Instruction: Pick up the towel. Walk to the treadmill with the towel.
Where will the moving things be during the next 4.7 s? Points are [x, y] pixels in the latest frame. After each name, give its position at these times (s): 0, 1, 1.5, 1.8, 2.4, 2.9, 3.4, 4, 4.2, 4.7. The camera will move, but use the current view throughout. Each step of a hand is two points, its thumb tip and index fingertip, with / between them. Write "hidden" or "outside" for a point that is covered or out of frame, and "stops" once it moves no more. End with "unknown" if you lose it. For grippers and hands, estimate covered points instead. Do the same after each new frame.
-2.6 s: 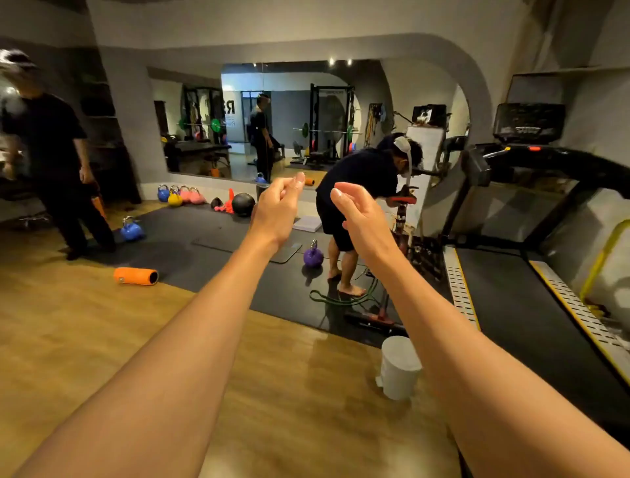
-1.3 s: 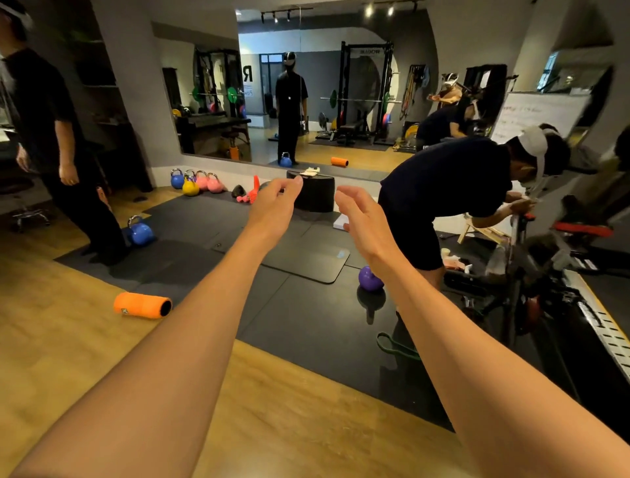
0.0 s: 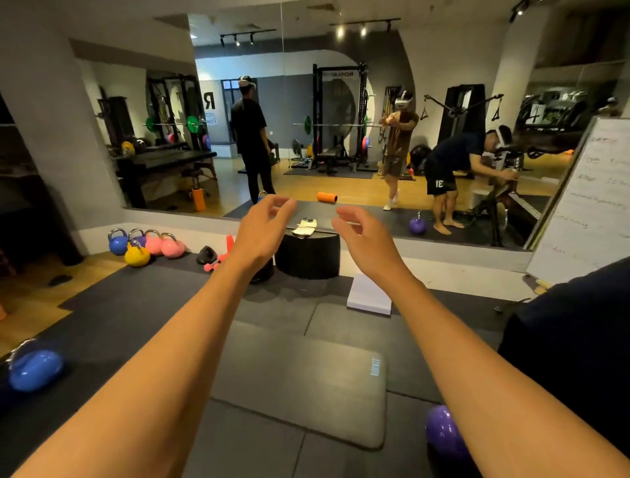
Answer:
white towel: [303, 231] [303, 231] [303, 231] [303, 231] [303, 231] [303, 233] [308, 197] [333, 169] [333, 178] [328, 209]
left hand: [294, 197]/[293, 196] [271, 160]/[273, 163] [282, 159]/[283, 163] [288, 167]/[288, 171] [301, 206]/[300, 210] [298, 230]/[296, 232] [310, 191]/[309, 198] [336, 161]/[336, 168] [338, 168]/[342, 174] [339, 183]/[346, 191]
right hand: [334, 215]/[334, 205] [286, 163]/[288, 162] [292, 161]/[294, 162] [297, 168]/[298, 170] [306, 209]/[308, 212] [307, 230]/[310, 233] [313, 192]/[314, 193] [338, 161]/[342, 162] [337, 167]/[338, 168] [318, 189]/[324, 198]

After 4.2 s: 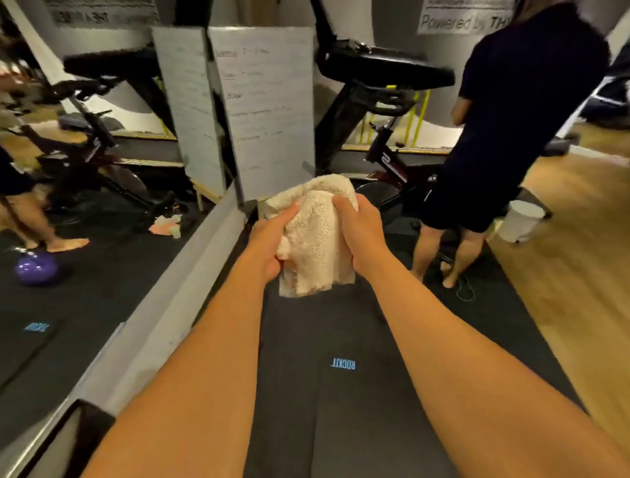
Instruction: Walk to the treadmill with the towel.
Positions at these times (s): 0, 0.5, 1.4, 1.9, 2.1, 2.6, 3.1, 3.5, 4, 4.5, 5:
white towel: [315, 235] [598, 218] outside outside outside outside outside outside outside [580, 79] [541, 75]
left hand: [303, 205]/[305, 212] [608, 165]/[590, 173] outside outside outside outside outside outside [625, 70]/[628, 73] [572, 70]/[570, 74] [535, 70]/[532, 72]
right hand: [337, 197]/[332, 200] outside outside outside outside outside outside outside outside [583, 69]/[578, 74] [540, 67]/[535, 71]

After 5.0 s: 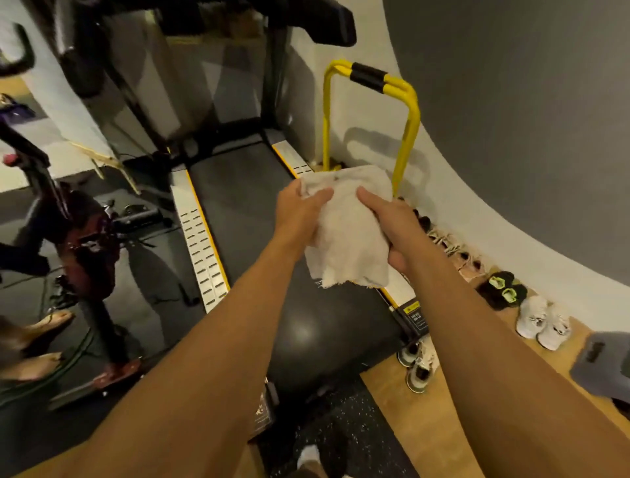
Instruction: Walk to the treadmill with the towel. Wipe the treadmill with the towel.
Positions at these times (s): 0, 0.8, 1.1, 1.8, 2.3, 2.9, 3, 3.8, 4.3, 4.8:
white towel: [346, 228] [282, 137] [276, 91] [228, 61] [233, 107] [249, 145] [253, 140] [240, 154] stops
left hand: [331, 190]/[323, 188] [263, 115]/[266, 115] [257, 65]/[259, 80] [214, 51]/[213, 57] [217, 102]/[220, 103] [236, 151]/[236, 152] [232, 156]/[229, 157] [240, 167]/[231, 160] [238, 167]/[231, 160] [225, 170]/[212, 165]
right hand: [356, 192]/[353, 195] [276, 127]/[278, 123] [271, 83]/[272, 80] [220, 54]/[222, 59] [230, 102]/[235, 103] [248, 140]/[250, 140] [254, 137]/[256, 137] [241, 152]/[241, 150] [238, 145]/[238, 145] [240, 150]/[239, 148]

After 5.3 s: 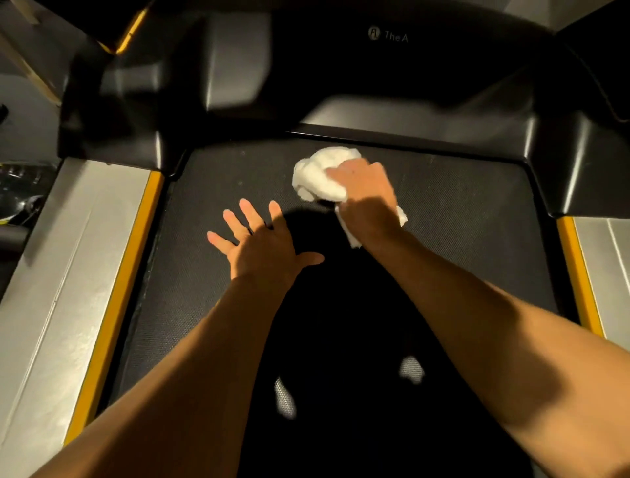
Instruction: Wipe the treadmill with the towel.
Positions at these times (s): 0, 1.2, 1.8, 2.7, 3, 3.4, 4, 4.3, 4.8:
white towel: [333, 182] [235, 193] [234, 154] [224, 196] [223, 167] [259, 167] [260, 217] [249, 252] [334, 167]
left hand: [320, 251]/[272, 197] [237, 304]/[209, 221] [232, 301]/[206, 223] [172, 255]/[158, 214] [138, 264]/[123, 206] [131, 246]/[117, 203] [135, 248]/[120, 205] [135, 253]/[123, 209] [139, 245]/[128, 209]
right hand: [336, 195]/[329, 170] [244, 198]/[229, 176] [248, 151]/[236, 130] [240, 210]/[213, 187] [240, 182]/[223, 151] [273, 175]/[261, 156] [265, 217]/[251, 215] [256, 252]/[242, 245] [352, 173]/[340, 171]

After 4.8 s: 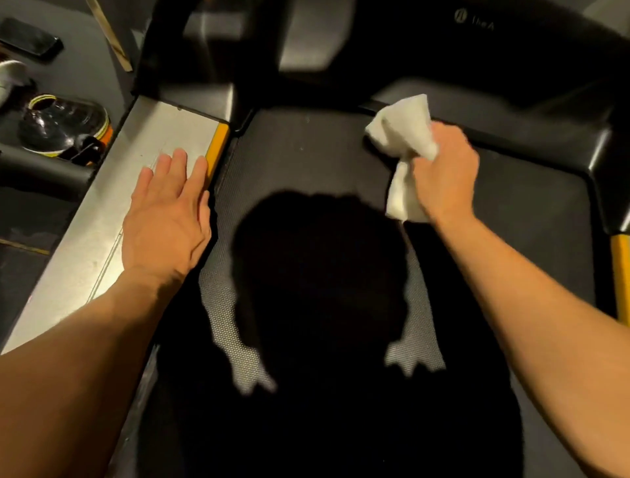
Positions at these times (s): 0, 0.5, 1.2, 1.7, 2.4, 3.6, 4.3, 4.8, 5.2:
white towel: [404, 148] [400, 158] [397, 188] [447, 195] [438, 262] [479, 268] [557, 266] [546, 287] [462, 298]
left hand: [206, 193]/[196, 157] [203, 194]/[196, 159] [305, 235]/[284, 196] [303, 265]/[296, 189] [333, 298]/[344, 197] [338, 296]/[345, 202] [337, 301]/[344, 193] [334, 301]/[344, 194] [332, 297]/[339, 197]
right hand: [421, 156]/[408, 152] [408, 178]/[405, 159] [401, 192]/[406, 173] [459, 202]/[448, 190] [461, 259]/[449, 254] [485, 274]/[471, 257] [560, 281]/[562, 273] [573, 262]/[619, 235] [460, 294]/[456, 264]

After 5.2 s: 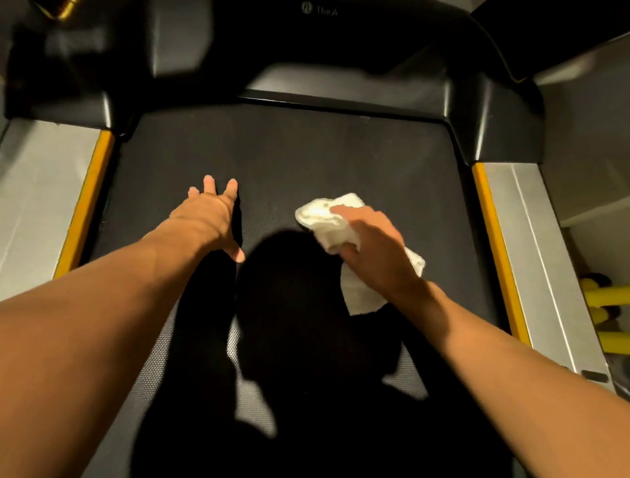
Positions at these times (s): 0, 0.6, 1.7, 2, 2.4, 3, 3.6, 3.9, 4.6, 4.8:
white towel: [342, 235] [349, 192] [237, 265] [212, 292] [306, 159] [195, 234] [153, 187] [144, 271] [143, 250] [133, 267]
left hand: [239, 264]/[231, 176] [227, 274]/[198, 207] [165, 286]/[120, 215] [136, 290]/[70, 219] [137, 293]/[63, 208] [94, 252]/[66, 209] [73, 297]/[59, 235] [47, 331]/[42, 262] [27, 306]/[34, 257] [32, 310]/[38, 258]
right hand: [339, 232]/[330, 207] [358, 204]/[349, 177] [270, 268]/[234, 238] [243, 298]/[199, 274] [326, 174]/[318, 142] [199, 229]/[190, 213] [170, 201]/[148, 198] [138, 254]/[143, 252] [146, 252]/[127, 244] [140, 275]/[131, 263]

